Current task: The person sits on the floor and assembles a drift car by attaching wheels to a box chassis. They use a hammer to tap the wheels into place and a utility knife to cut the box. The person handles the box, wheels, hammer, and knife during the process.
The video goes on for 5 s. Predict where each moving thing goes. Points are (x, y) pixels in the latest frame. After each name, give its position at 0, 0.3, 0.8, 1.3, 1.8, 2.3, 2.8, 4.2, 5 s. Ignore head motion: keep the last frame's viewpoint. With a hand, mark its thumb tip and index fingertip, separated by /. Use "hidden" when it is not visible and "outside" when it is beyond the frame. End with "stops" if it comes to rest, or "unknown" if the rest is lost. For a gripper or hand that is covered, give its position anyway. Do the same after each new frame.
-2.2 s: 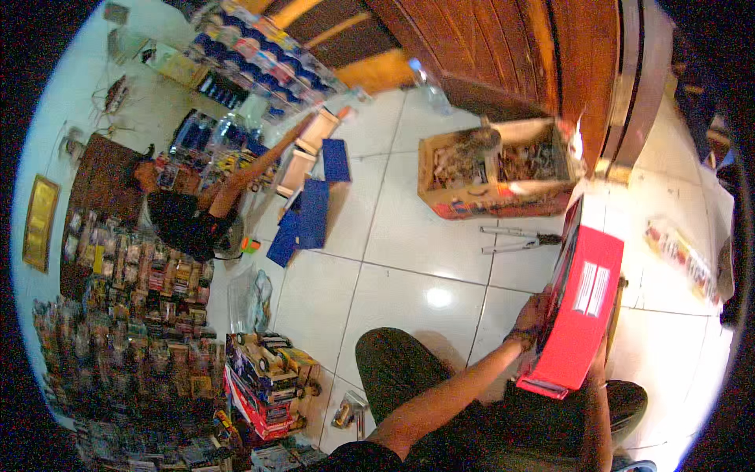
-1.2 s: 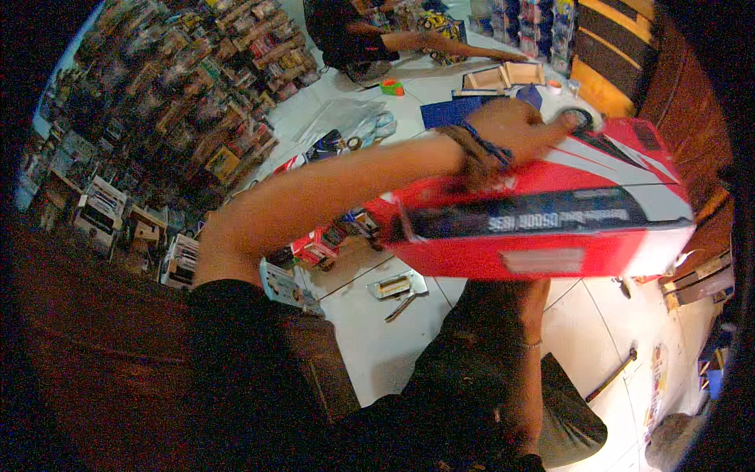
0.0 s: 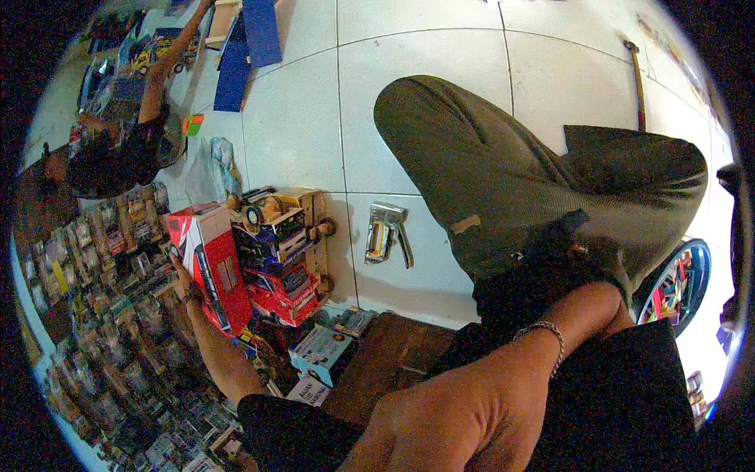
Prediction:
red and white toy bus: (212, 267) (215, 267) (212, 295) stops
black and red toy bus: hidden hidden hidden outside outside outside hidden (524, 110) (560, 131)
left hand: (184, 258)/(175, 253) (189, 256)/(179, 250) (208, 229)/(198, 220) (394, 70)/(395, 54) (450, 88)/(449, 82) (437, 93)/(423, 95) (488, 106)/(487, 94) (582, 179)/(511, 76) (587, 204)/(549, 102)

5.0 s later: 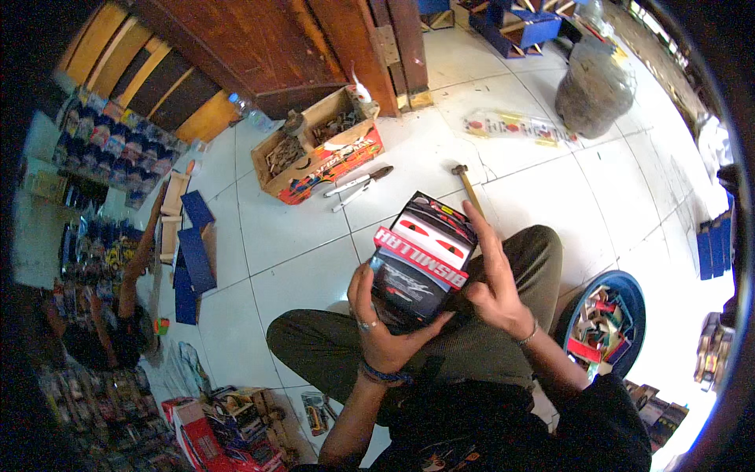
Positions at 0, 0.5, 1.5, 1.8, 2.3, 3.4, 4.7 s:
black and red toy bus: (422, 262) (415, 261) (431, 271) (419, 282) (437, 281) (420, 293) (416, 307)
metal staple gun: (319, 412) (319, 412) (319, 412) (315, 409) (278, 410) (352, 358) (342, 362)
left hand: (447, 317)/(368, 268) (472, 312)/(390, 301) (299, 385)/(283, 381) (348, 412)/(322, 409) (292, 419)/(280, 415) (343, 392)/(358, 370) (343, 386)/(343, 361)
right hand: (469, 292)/(476, 198) (476, 191)/(398, 178) (463, 207)/(397, 211) (449, 227)/(390, 227) (452, 211)/(430, 218) (403, 222)/(399, 236) (405, 237)/(392, 247)

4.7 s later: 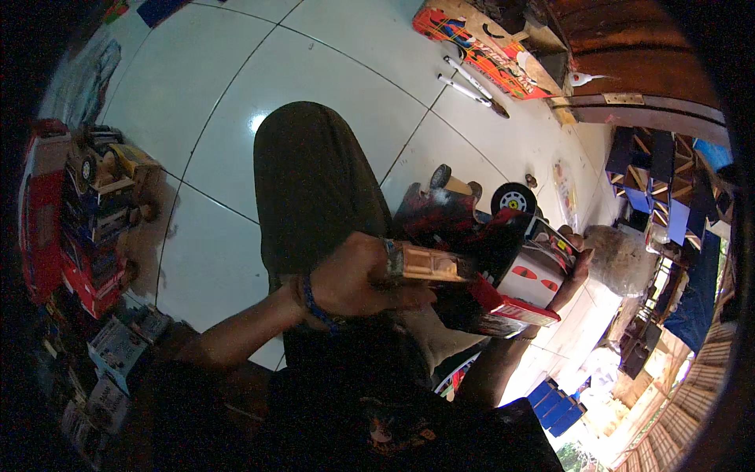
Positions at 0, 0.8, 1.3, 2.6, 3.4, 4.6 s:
black and red toy bus: (490, 260) (487, 260) (482, 261) (510, 216) (528, 275) (515, 272)
metal staple gun: (427, 264) (424, 276) (419, 278) (364, 262) (482, 223) (452, 281)
left hand: (430, 303)/(432, 265) (414, 315)/(413, 286) (422, 319)/(428, 284) (368, 272)/(373, 244) (468, 289)/(457, 237) (446, 317)/(442, 284)
right hand: (596, 254)/(571, 235) (596, 257)/(569, 237) (595, 260)/(566, 239) (589, 252)/(566, 245) (503, 353)/(506, 317) (617, 273)/(569, 222)

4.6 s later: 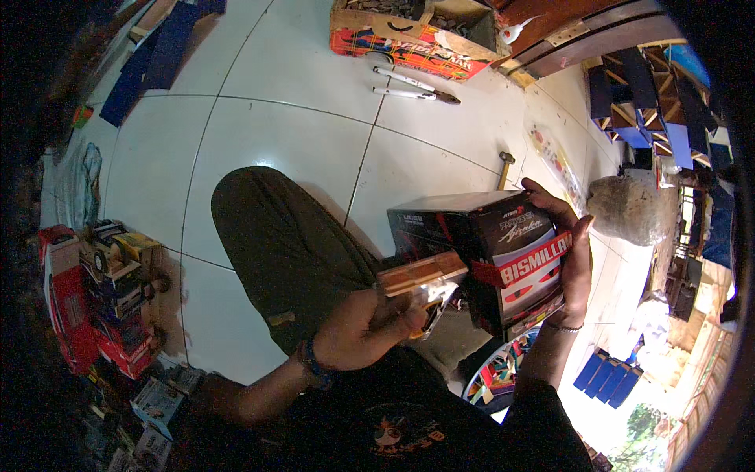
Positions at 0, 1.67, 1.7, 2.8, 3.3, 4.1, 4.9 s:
metal staple gun: (422, 283) (440, 280) (440, 280) (449, 277) (441, 278) (445, 276) (397, 290)
left hand: (423, 319)/(419, 288) (445, 317)/(442, 283) (445, 317)/(442, 283) (462, 308)/(456, 278) (445, 313)/(443, 285) (456, 310)/(454, 274) (387, 325)/(374, 278)
right hand: (597, 225)/(537, 187) (589, 236)/(539, 197) (587, 236)/(539, 197) (576, 237)/(537, 196) (577, 225)/(538, 193) (572, 242)/(535, 199) (579, 234)/(538, 196)

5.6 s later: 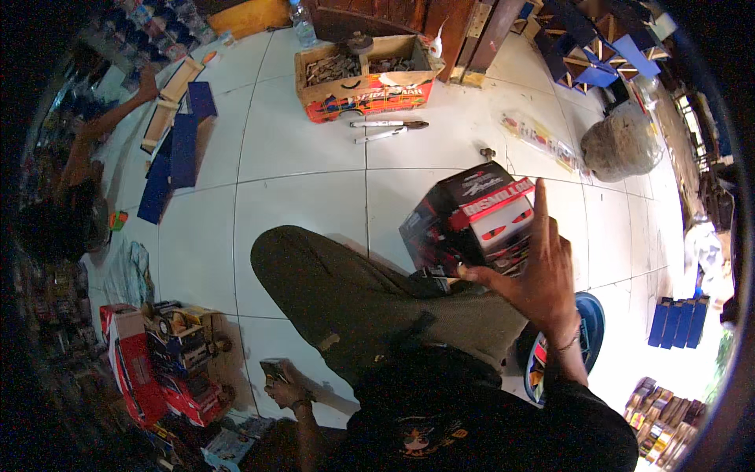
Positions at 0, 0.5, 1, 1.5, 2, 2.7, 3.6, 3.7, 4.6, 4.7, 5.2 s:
black and red toy bus: (472, 224) (478, 193) (389, 164) (400, 181) (401, 196) stops
small wooden-handled hammer: (487, 156) (487, 156) (487, 156) (487, 156) (484, 188) (475, 178) (492, 173) (511, 172) (428, 196) (428, 198) (385, 207)
left hand: (287, 366)/(271, 382) (250, 293)/(227, 296) (385, 207)/(355, 104) (344, 170)/(301, 162) (338, 194)/(345, 204) (310, 72)/(308, 66) (310, 102)/(312, 99) (315, 141)/(318, 137) (332, 198)/(331, 197) stops
right hand: (476, 273)/(544, 182) (498, 202)/(537, 114) (433, 200)/(368, 100) (498, 129)/(513, 111) (479, 188)/(490, 187) (477, 187)/(483, 188) (493, 186)/(500, 184) (508, 186)/(513, 183) (430, 221)/(434, 210) (431, 225)/(434, 212) (400, 234)/(398, 211)

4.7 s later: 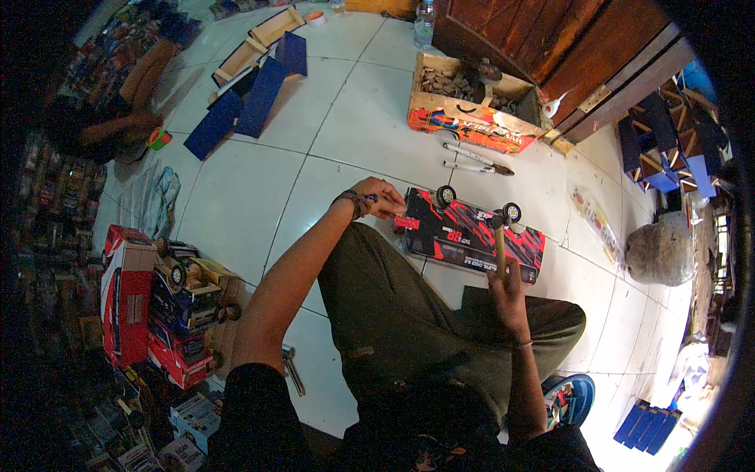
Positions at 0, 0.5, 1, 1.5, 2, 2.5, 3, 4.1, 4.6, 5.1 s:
small wooden-handled hammer: (500, 248) (461, 242) (441, 237) (439, 228) (435, 236) (423, 239) (580, 231) (524, 228) (530, 233) (530, 233)
left hand: (405, 210)/(401, 208) (405, 211)/(400, 209) (406, 211)/(402, 210) (406, 212)/(401, 210) (405, 212)/(401, 209) (403, 213)/(398, 212) (384, 231)/(389, 207) (467, 141)/(458, 131) (256, 259)/(246, 261) (295, 372)/(273, 365)
right hand: (493, 273)/(499, 262) (466, 273)/(470, 250) (450, 270)/(453, 245) (445, 268)/(452, 235) (445, 272)/(443, 238) (439, 273)/(438, 241) (569, 242)/(580, 238) (525, 245)/(533, 240) (552, 230)/(557, 221) (380, 232)/(390, 191)

